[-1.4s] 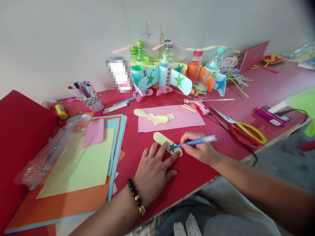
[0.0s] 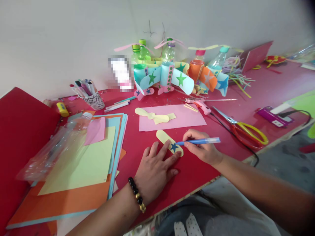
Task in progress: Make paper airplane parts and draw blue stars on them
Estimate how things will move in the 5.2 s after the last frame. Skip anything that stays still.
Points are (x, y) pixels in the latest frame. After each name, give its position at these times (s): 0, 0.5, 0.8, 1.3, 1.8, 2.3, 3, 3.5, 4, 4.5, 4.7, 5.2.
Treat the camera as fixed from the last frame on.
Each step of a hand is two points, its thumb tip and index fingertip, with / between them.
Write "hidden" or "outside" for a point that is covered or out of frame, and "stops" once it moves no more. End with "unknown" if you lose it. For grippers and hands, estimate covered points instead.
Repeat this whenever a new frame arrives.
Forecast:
blue marker pen: (200, 141) (196, 142) (197, 142) (196, 143) (199, 140) (205, 128) (195, 110) (187, 112) (184, 119) (187, 116) stops
yellow paper cutout with blue stars: (170, 143) (170, 143) (170, 143) (170, 143) (170, 143) (170, 143) (169, 140) (168, 134) (169, 129) (168, 124) (170, 119) (170, 127)
left hand: (178, 169)/(180, 153) (178, 169)/(181, 153) (178, 169)/(181, 153) (178, 169)/(181, 153) (178, 169)/(181, 153) (175, 169)/(182, 150) (167, 139)/(160, 129) (160, 128)/(159, 130) (164, 128)/(164, 131) (167, 131)/(168, 133) (169, 132)/(170, 135) (171, 132)/(170, 127)
right hand: (185, 142)/(186, 144) (182, 144)/(183, 145) (183, 144)/(184, 146) (183, 145)/(184, 147) (185, 141)/(186, 143) (193, 127)/(191, 128) (184, 108)/(177, 108) (176, 113)/(174, 113) (172, 126)/(170, 121) (173, 122)/(171, 117) (174, 118)/(173, 115) (173, 122)/(174, 116)

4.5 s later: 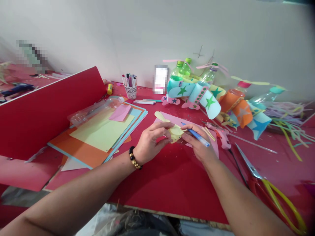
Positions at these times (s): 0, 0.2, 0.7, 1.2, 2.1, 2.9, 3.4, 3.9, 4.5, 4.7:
blue marker pen: (197, 136) (199, 136) (199, 135) (195, 137) (194, 137) (192, 139) (193, 138) (193, 137) (187, 142) (187, 144)
yellow paper cutout with blue stars: (176, 134) (180, 131) (177, 138) (174, 141) (172, 140) (165, 148) (165, 148) (165, 148) (169, 149) (171, 150)
left hand: (172, 138)/(171, 141) (173, 140)/(172, 143) (175, 141)/(176, 137) (171, 142)/(173, 141) (170, 142)/(170, 140) (163, 144)/(165, 145) (163, 144)/(165, 145) (162, 144)/(165, 145) (165, 143)/(167, 146) (162, 149)/(168, 152)
right hand: (182, 134)/(183, 129) (184, 131)/(185, 129) (182, 134)/(186, 131) (178, 138)/(183, 133) (178, 138)/(182, 132) (177, 142)/(179, 136) (178, 141)/(181, 134) (178, 141)/(180, 135) (179, 146)/(179, 140) (179, 147)/(180, 141)

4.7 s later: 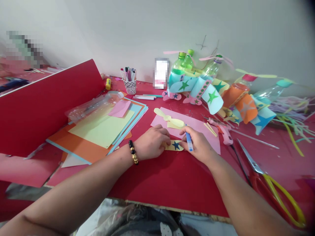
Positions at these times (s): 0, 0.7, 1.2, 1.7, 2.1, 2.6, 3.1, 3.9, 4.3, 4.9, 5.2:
blue marker pen: (188, 140) (204, 139) (201, 143) stops
left hand: (163, 145)/(169, 148) (170, 146)/(173, 149) stops
right hand: (181, 143)/(181, 137) (192, 134)/(186, 137) (184, 141)/(185, 143) stops

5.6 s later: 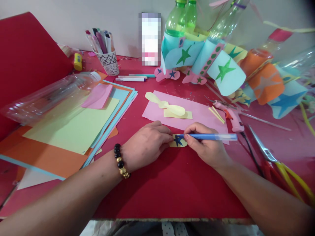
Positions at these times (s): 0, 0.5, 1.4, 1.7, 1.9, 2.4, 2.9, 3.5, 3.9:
blue marker pen: (207, 136) (207, 137) (209, 136) (206, 136) (208, 136) (206, 136) (212, 134) (213, 135) (221, 131)
left hand: (170, 142)/(174, 146) (170, 142)/(173, 146) (170, 142)/(173, 147) (170, 142)/(173, 146) (170, 142)/(174, 146) (170, 142)/(173, 146) (170, 143)/(174, 146) (170, 143)/(174, 145) (172, 145)/(176, 135)
right hand: (186, 135)/(187, 138) (186, 135)/(187, 138) (186, 134)/(187, 137) (185, 134)/(186, 137) (186, 134)/(186, 136) (186, 135)/(186, 137) (190, 134)/(190, 137) (190, 136)/(191, 139) (201, 123)/(195, 119)

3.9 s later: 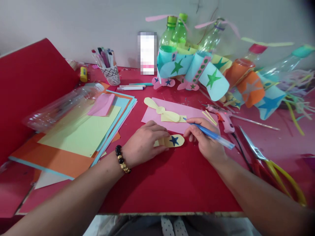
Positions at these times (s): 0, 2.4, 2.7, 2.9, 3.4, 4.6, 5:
blue marker pen: (209, 133) hidden hidden (281, 137) (213, 118) (225, 116) (231, 116)
yellow paper cutout with blue stars: (169, 141) (163, 155) (163, 154) (162, 155) (164, 142) (186, 111) (190, 109)
left hand: (168, 147)/(172, 138) (160, 146)/(162, 141) (160, 145)/(160, 143) (160, 144)/(160, 141) (160, 136)/(160, 136) (157, 136)/(161, 133) (158, 136)/(162, 132)

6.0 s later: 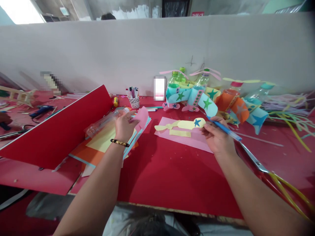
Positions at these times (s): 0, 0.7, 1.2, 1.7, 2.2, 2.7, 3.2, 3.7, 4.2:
blue marker pen: (225, 129) (204, 133) (209, 135) (209, 140) (202, 139) (206, 135) (207, 135) (208, 135) (217, 133)
yellow paper cutout with blue stars: (191, 124) (183, 132) (181, 126) stops
small pink paper sheet: (141, 119) (154, 119) (178, 137) (187, 157) (182, 150) (182, 146) (182, 146) (177, 146) (170, 141)
small pink paper sheet: hidden hidden hidden hidden hidden hidden hidden (188, 150) (197, 136)
left hand: (140, 120)/(137, 112) (152, 125)/(149, 114) (170, 143)/(172, 129) (183, 162)/(175, 165) (177, 151)/(168, 157) (177, 150)/(171, 152) (178, 149)/(168, 151) (177, 149)/(169, 150) (170, 143)/(159, 145)
right hand: (205, 126)/(213, 120) (194, 134)/(200, 131) (192, 131)/(190, 131) (194, 149)/(191, 139) (190, 145)/(188, 136) (190, 139)/(191, 132) (191, 137)/(191, 132) (192, 137)/(193, 130) (199, 130)/(205, 120)

